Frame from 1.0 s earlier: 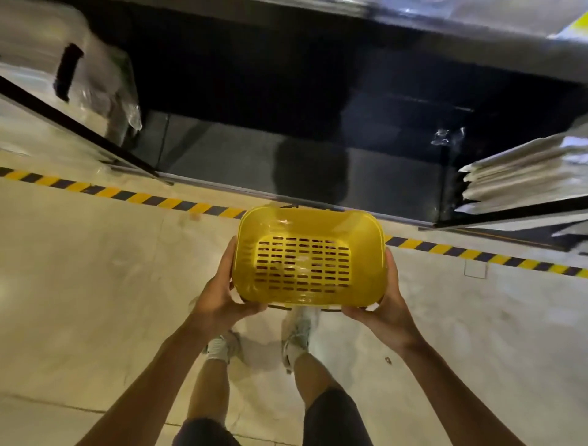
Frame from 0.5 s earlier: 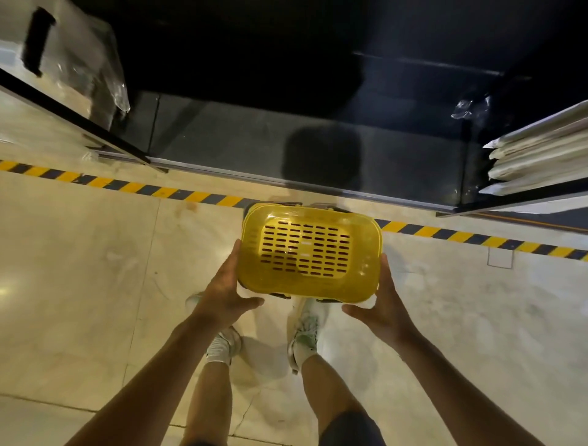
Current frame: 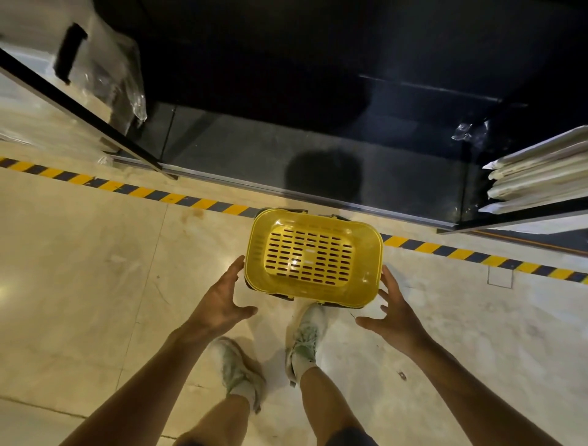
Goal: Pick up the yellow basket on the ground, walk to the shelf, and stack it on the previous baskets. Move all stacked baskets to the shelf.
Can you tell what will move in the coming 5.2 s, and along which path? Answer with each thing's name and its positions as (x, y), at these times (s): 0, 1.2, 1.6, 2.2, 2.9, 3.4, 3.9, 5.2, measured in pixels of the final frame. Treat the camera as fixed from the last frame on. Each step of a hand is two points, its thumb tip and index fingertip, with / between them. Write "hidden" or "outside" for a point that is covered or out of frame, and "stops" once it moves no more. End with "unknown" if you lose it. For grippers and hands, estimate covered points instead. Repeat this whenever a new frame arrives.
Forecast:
stack of mostly yellow plastic baskets: (313, 258) (331, 225) (331, 231) (332, 231) (332, 232) (335, 226) (334, 215) (340, 139)
left hand: (259, 308)/(242, 255) (277, 283)/(274, 263) (268, 284)/(269, 254) (276, 286)/(275, 258) (280, 281)/(280, 261) (279, 280)/(277, 256) (280, 265)/(277, 235) (297, 186)/(293, 154)
right hand: (350, 319)/(372, 267) (322, 296)/(331, 282) (321, 297)/(333, 275) (324, 295)/(333, 277) (325, 296)/(333, 277) (329, 290)/(335, 270) (329, 279)/(335, 267) (350, 193)/(363, 167)

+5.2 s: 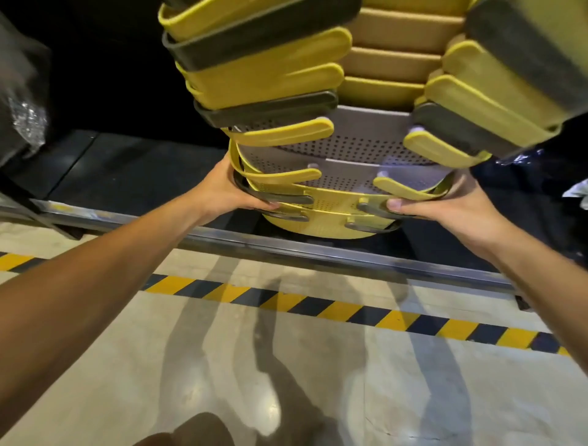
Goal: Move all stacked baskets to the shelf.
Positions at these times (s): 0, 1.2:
stack of mostly yellow plastic baskets: (354, 115) (359, 94)
left hand: (276, 208)/(267, 159) (288, 177)/(270, 138)
right hand: (393, 209)/(407, 163) (388, 165)/(420, 118)

